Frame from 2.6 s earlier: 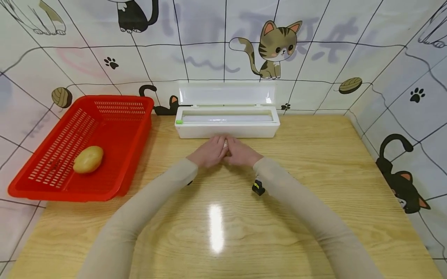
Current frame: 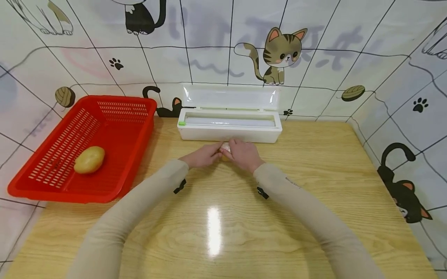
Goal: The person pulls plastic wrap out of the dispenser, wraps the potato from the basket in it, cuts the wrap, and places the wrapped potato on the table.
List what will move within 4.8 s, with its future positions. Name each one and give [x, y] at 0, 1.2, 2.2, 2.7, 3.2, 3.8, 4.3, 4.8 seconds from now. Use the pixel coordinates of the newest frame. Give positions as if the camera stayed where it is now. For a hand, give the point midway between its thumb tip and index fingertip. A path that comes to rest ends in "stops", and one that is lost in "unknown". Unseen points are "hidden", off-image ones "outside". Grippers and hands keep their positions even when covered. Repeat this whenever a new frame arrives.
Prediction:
left hand: [226, 147] [230, 153] [233, 160] [225, 156] [225, 161] [230, 160] [231, 159] [226, 156]
right hand: [231, 150] [228, 154] [232, 157] [228, 159] [226, 160] [231, 161] stops

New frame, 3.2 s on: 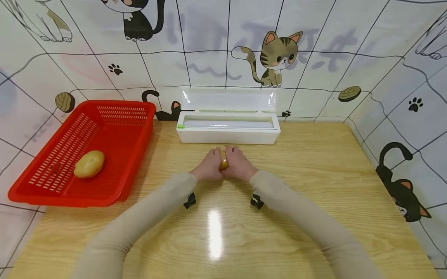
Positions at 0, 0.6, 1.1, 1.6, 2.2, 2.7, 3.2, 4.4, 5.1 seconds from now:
plastic-wrapped brownish potato: [223, 160] [225, 160] [225, 159] [224, 161] [223, 160] [221, 162] [220, 161] [244, 159] [306, 139]
left hand: [224, 163] [229, 161] [230, 160] [225, 158] [224, 159] [219, 159] [220, 160] [214, 156] [205, 152]
right hand: [225, 162] [230, 163] [229, 163] [231, 164] [226, 163] [223, 164] [222, 163] [243, 158] [307, 138]

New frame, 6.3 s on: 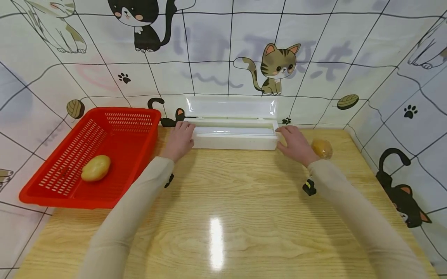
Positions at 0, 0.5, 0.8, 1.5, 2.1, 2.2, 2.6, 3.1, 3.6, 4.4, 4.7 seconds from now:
clear plastic wrap sheet: hidden [230, 133] [230, 133] [230, 131] [231, 130] [230, 129] [230, 127] [230, 126] [229, 125] [230, 118] [229, 114]
left hand: [196, 134] [195, 136] [195, 134] [195, 130] [195, 127] [196, 127] [194, 125] [195, 120] [194, 116] [191, 103] [189, 96]
right hand: [281, 136] [272, 137] [272, 136] [271, 134] [272, 134] [272, 134] [272, 130] [269, 127] [270, 122] [274, 108] [275, 102]

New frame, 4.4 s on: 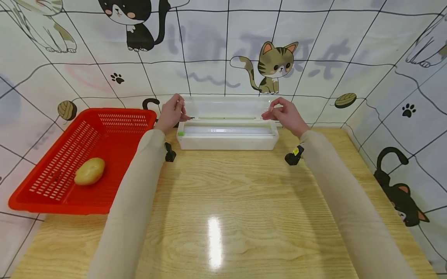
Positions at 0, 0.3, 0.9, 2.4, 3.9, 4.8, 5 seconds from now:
clear plastic wrap sheet: [227, 119] [226, 114] [226, 106] [228, 94] [232, 127] [228, 169] [228, 173]
left hand: [187, 103] [185, 96] [182, 77] [173, 50] [172, 112] [187, 198] [185, 208]
right hand: [272, 108] [273, 102] [275, 84] [288, 53] [305, 118] [277, 200] [275, 207]

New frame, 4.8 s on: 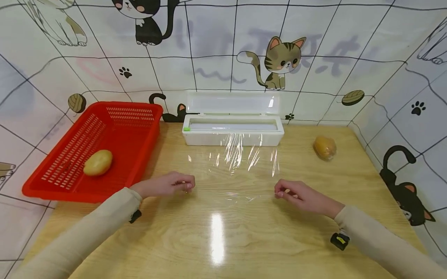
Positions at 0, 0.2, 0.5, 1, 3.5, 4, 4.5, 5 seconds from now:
yellow potato: [98, 163] [98, 163] [98, 163] [98, 163] hidden [122, 129] [204, 152] [234, 171]
left hand: [192, 191] [190, 201] [187, 205] [185, 194] unknown
right hand: [281, 196] [279, 202] [278, 208] [277, 208] [274, 208] [276, 209] [278, 203] [276, 202]

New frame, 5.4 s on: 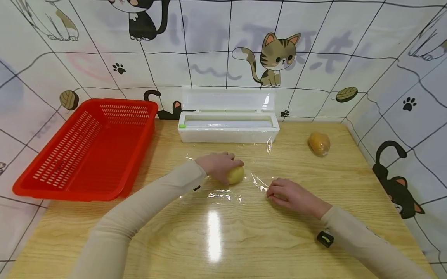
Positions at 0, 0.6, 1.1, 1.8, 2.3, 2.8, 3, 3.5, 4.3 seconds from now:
clear plastic wrap sheet: [227, 167] [227, 167] [229, 164] [229, 162] stops
left hand: [239, 175] [235, 169] [199, 186] [190, 195] [182, 185] [185, 168] [187, 166] [188, 164] [191, 164]
right hand: [271, 198] [274, 198] [278, 191] [279, 178] [280, 174] [277, 165] [276, 164] [275, 164] [270, 164]

